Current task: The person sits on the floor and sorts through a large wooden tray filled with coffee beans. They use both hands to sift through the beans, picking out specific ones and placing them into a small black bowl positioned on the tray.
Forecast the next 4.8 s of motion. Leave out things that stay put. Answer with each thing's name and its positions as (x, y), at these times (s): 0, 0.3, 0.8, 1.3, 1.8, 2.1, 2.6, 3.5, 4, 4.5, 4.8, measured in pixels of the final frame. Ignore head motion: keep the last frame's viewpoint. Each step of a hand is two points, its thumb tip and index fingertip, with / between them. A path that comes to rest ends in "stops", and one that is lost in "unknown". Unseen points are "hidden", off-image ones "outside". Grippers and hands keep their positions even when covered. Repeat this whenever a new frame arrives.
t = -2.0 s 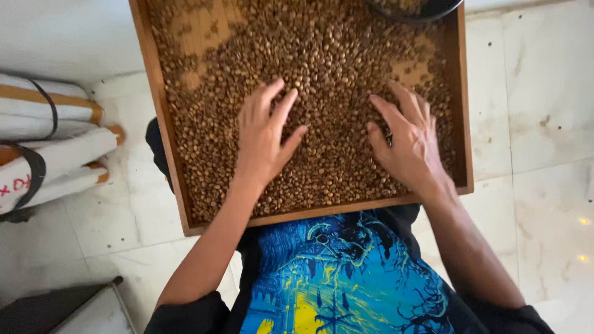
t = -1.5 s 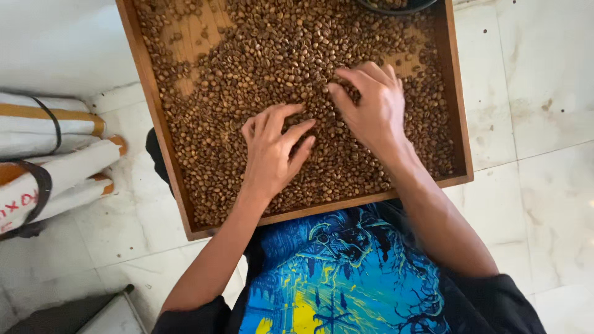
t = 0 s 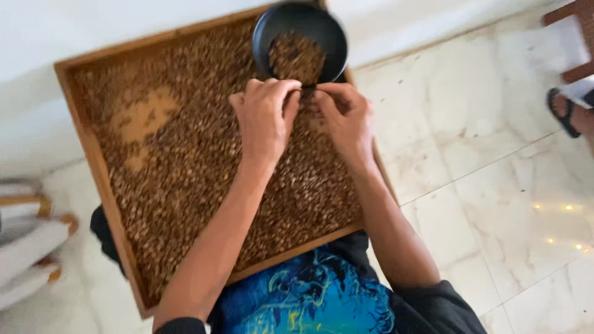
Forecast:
pile of brown coffee beans: (218, 162) (218, 162) (219, 158) (197, 183) (209, 189) (209, 189) (209, 189) (222, 187) (205, 209) (136, 283) (136, 283)
left hand: (298, 91)/(298, 92) (270, 93)/(269, 85) (199, 169)/(188, 145) (123, 237)/(116, 219) (97, 287)/(76, 267) (97, 298)/(77, 276) (115, 300)/(101, 272) (239, 226)/(214, 197) (198, 234)/(192, 213) outside outside
right hand: (320, 93)/(318, 86) (333, 94)/(326, 85) (218, 173)/(212, 153) (157, 202)/(142, 206) (107, 243)/(107, 249) (111, 256)/(104, 259) (133, 263)/(121, 263) (248, 221)/(239, 190) (234, 218)/(220, 195) outside outside

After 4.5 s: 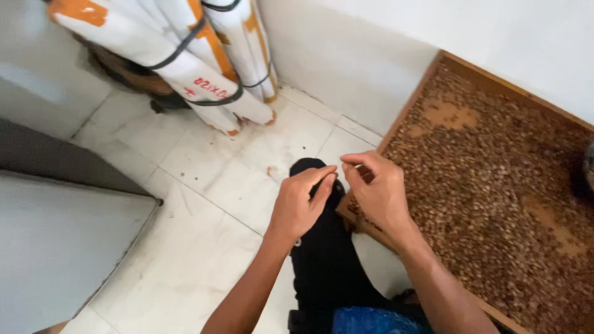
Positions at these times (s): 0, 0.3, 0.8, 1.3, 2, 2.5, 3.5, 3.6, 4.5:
pile of brown coffee beans: (492, 190) (492, 190) (513, 187) (537, 183) (540, 179) (518, 178) (498, 166) (494, 166) (499, 178)
left hand: (331, 178)/(340, 167) (328, 182)/(332, 172) (462, 209)/(466, 190) (530, 227)/(533, 225) (532, 221)/(525, 217) (475, 188)/(482, 171) (442, 178)/(444, 171) (435, 180)/(438, 172) (447, 213)/(446, 204)
right hand: (347, 166)/(342, 160) (345, 172)/(339, 167) (522, 225)/(536, 215) (580, 266)/(585, 256) (555, 243)/(564, 234) (523, 210)/(529, 199) (469, 190)/(468, 188) (474, 190)/(469, 184) (488, 207)/(482, 203)

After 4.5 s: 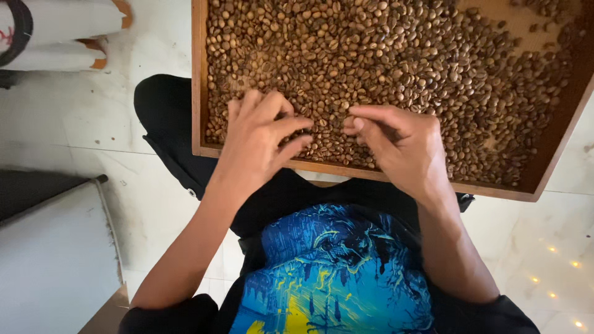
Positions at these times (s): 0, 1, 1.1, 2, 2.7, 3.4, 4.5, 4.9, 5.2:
pile of brown coffee beans: (362, 60) (394, 33) (394, 33) (376, 37) (378, 20) (385, 16) (422, 11) (424, 17) (454, 1)
left hand: (312, 141)/(311, 123) outside outside (362, 62)/(371, 30) (327, 90)/(331, 63) (323, 100)/(324, 76) (462, 125)/(463, 110) (491, 132)/(492, 112) (533, 127)/(526, 115)
right hand: (357, 121)/(350, 111) outside (567, 33)/(580, 9) (424, 97)/(431, 59) (346, 102)/(343, 78) (387, 101)/(387, 79) (542, 145)/(558, 123) (519, 120)/(523, 111) (528, 138)/(529, 130)

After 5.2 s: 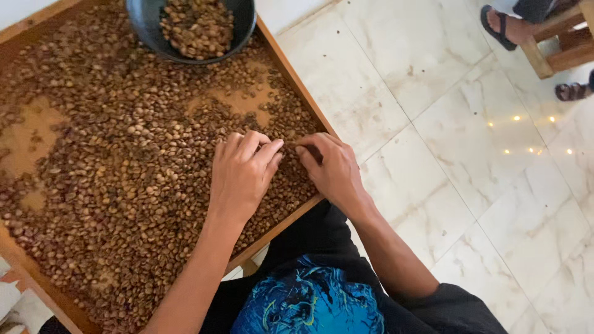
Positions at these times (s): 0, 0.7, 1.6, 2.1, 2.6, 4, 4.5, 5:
pile of brown coffee beans: (139, 162) (138, 172) (138, 175) (139, 172) (133, 173) (139, 172) (145, 172) (148, 181)
left hand: (281, 153)/(277, 146) (251, 157)/(249, 164) (248, 159)/(245, 170) (234, 150)/(237, 143) (218, 148)/(224, 144) (248, 148)/(252, 137) (154, 174)/(159, 161) (129, 198)/(135, 185)
right hand: (299, 150)/(297, 144) (269, 165)/(267, 156) (291, 150)/(296, 172) (272, 143)/(269, 132) (271, 135)/(265, 140) (287, 143)/(281, 143) (255, 159)/(249, 145) (223, 180)/(205, 171)

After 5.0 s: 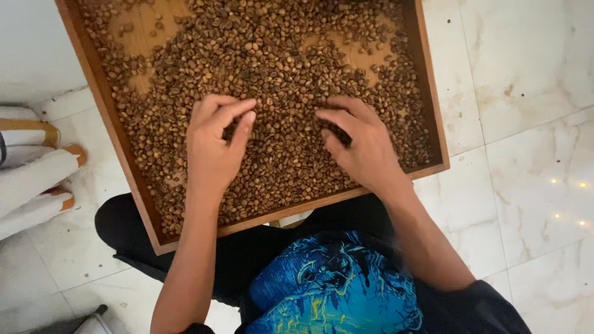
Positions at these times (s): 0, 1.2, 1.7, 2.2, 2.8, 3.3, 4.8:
pile of brown coffee beans: (265, 102) (256, 104) (265, 112) (259, 119) (261, 105) (262, 114) (268, 117)
left hand: (248, 111)/(255, 101) (272, 156)/(249, 103) (245, 104)/(250, 86) (269, 118)/(243, 69) (183, 55)/(154, 9) (240, 34)/(253, 19) (272, 87)/(252, 41)
right hand: (327, 128)/(315, 113) (300, 156)/(295, 105) (300, 94)/(292, 84) (282, 119)/(272, 68) (337, 68)/(337, 32) (271, 43)/(261, 24) (273, 111)/(261, 64)

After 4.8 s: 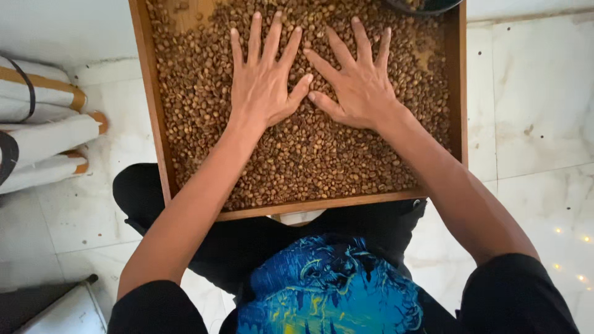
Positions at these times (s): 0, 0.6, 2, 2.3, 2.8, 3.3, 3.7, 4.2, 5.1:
pile of brown coffee beans: (302, 102) (298, 99) (293, 85) (294, 86) (286, 85) (287, 76) (297, 81) (295, 84) (298, 87)
left hand: (310, 74)/(300, 27) (324, 127)/(309, 70) (322, 120)/(304, 60) (317, 109)/(299, 55) (336, 123)/(326, 70) (367, 136)/(365, 82) (355, 130)/(353, 81) (361, 124)/(333, 134) (368, 86)/(351, 110)
right hand: (310, 95)/(305, 50) (305, 137)/(292, 95) (321, 111)/(319, 68) (349, 114)/(355, 70) (331, 113)/(333, 75) (388, 120)/(405, 84) (359, 115)/(370, 76) (425, 115)/(428, 136) (382, 128)/(385, 126)

